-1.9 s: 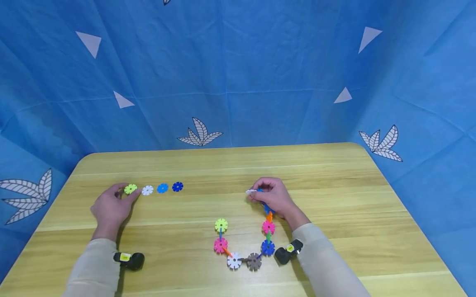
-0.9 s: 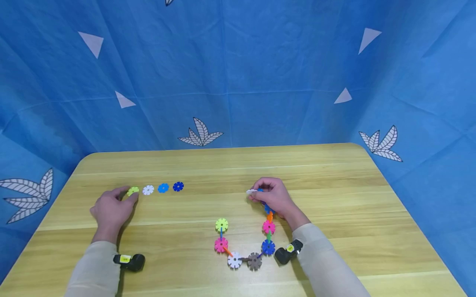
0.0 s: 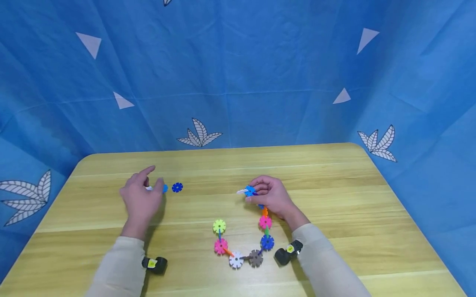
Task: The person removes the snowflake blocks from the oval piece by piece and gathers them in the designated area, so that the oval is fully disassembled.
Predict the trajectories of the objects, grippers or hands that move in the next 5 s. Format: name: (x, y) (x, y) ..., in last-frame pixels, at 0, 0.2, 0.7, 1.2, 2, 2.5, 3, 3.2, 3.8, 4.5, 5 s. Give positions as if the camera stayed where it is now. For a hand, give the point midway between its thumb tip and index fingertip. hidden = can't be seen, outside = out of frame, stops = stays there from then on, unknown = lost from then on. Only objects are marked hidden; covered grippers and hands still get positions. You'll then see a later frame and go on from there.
white snowflake block: (242, 191) (242, 193) (240, 194) (240, 194) (211, 188) (194, 186) (184, 187) (189, 187) stops
light blue snowflake block: (250, 191) (249, 191) (247, 192) (248, 192) (249, 191) (249, 190) (249, 190) (248, 191) (248, 191) (243, 189) (240, 190)
light blue snowflake block: (261, 205) (262, 206) (262, 205) (263, 207) (262, 205) (263, 205) (263, 205) (263, 204) (262, 205) (259, 196) (257, 190)
orange snowflake block: (265, 213) (266, 212) (267, 211) (266, 212) (266, 211) (267, 210) (266, 210) (266, 210) (266, 211) (264, 207) (262, 203)
pink snowflake block: (266, 222) (267, 220) (268, 220) (269, 221) (268, 220) (268, 219) (268, 219) (267, 220) (267, 220) (267, 215) (266, 210)
multicolored chain of interlocked snowflake blocks: (256, 258) (262, 257) (264, 257) (263, 258) (260, 257) (261, 257) (261, 257) (261, 257) (260, 257) (266, 252) (274, 244)
left hand: (161, 172) (178, 172) (231, 191) (242, 196) (212, 189) (198, 188) (188, 188) (191, 188) (194, 183) (210, 182) (237, 188)

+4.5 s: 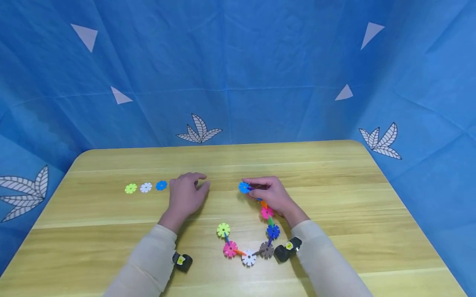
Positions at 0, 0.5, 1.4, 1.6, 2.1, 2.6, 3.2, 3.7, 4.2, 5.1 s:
light blue snowflake block: (244, 187) (241, 188) (242, 190) (236, 187) (109, 268) (109, 268) (109, 268) (109, 268) (109, 268) (115, 252)
multicolored chain of interlocked snowflake blocks: (266, 250) (274, 242) (276, 240) (277, 241) (274, 243) (272, 239) (271, 243) stops
left hand: (210, 179) (237, 186) (248, 190) (241, 188) (222, 189) (206, 188) (188, 194) (161, 211) (130, 239) (122, 249)

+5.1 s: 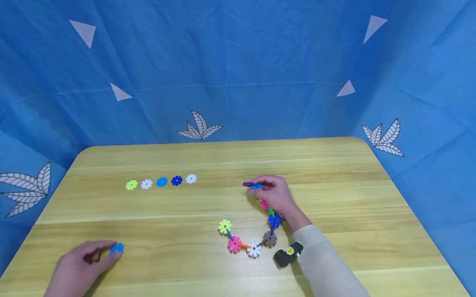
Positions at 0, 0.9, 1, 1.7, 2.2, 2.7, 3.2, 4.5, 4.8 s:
light blue snowflake block: (117, 249) (130, 203) stops
purple snowflake block: (248, 184) (248, 184) (248, 183) (244, 186) (240, 190) (238, 192) (238, 192) (170, 192) (157, 195)
light blue snowflake block: (257, 187) (257, 187) (257, 187) (255, 187) (250, 190) stops
left hand: (124, 245) (135, 202) (134, 200) (146, 192) (191, 190) (226, 193) (240, 194) (175, 196) (163, 198)

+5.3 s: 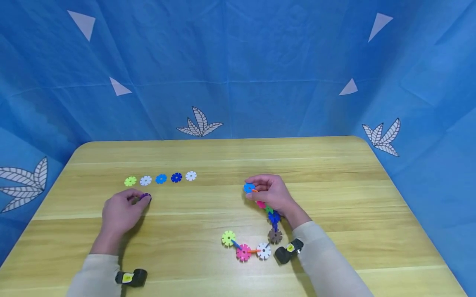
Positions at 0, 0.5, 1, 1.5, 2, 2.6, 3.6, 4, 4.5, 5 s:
light blue snowflake block: (249, 188) (249, 188) (250, 185) (244, 186) (238, 190) (237, 192) (233, 194) (202, 192) (175, 193) (160, 194)
orange snowflake block: (255, 191) (255, 192) (254, 189) (251, 191) (246, 193) stops
pink snowflake block: (261, 205) (261, 205) (260, 202) (257, 200) (254, 202) hidden hidden (252, 194) stops
multicolored chain of interlocked snowflake blocks: (275, 236) (275, 236) (273, 234) (276, 229) (276, 224) stops
left hand: (151, 196) (148, 194) (156, 186) (189, 183) (227, 190) (242, 192) (237, 192) (211, 191) (185, 190) (169, 191)

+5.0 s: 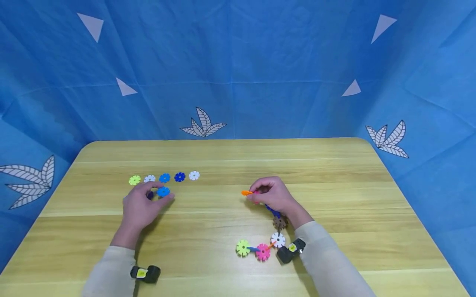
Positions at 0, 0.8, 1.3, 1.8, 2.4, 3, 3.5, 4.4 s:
orange snowflake block: (246, 193) (246, 193) (246, 192) (241, 189) (236, 193) (233, 194) (234, 195) (192, 190)
pink snowflake block: (254, 193) (255, 193) (255, 194) (249, 194) (245, 197) (242, 196) stops
multicolored chain of interlocked snowflake blocks: (280, 223) (280, 223) (277, 223) (271, 222) stops
left hand: (172, 190) (170, 189) (170, 189) (191, 184) (223, 189) (237, 196) (237, 197) (196, 191)

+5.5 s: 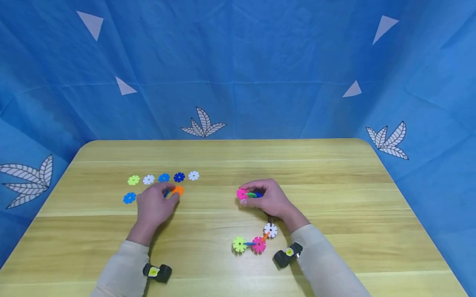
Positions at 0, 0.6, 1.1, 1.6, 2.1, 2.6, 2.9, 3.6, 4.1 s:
pink snowflake block: (242, 195) (241, 196) (237, 199) (237, 198) (236, 199) (235, 202) (235, 202) (213, 192) (198, 188)
left hand: (180, 189) (196, 185) (230, 193) (242, 199) (242, 200) (240, 202) (240, 202) (218, 192) (204, 186)

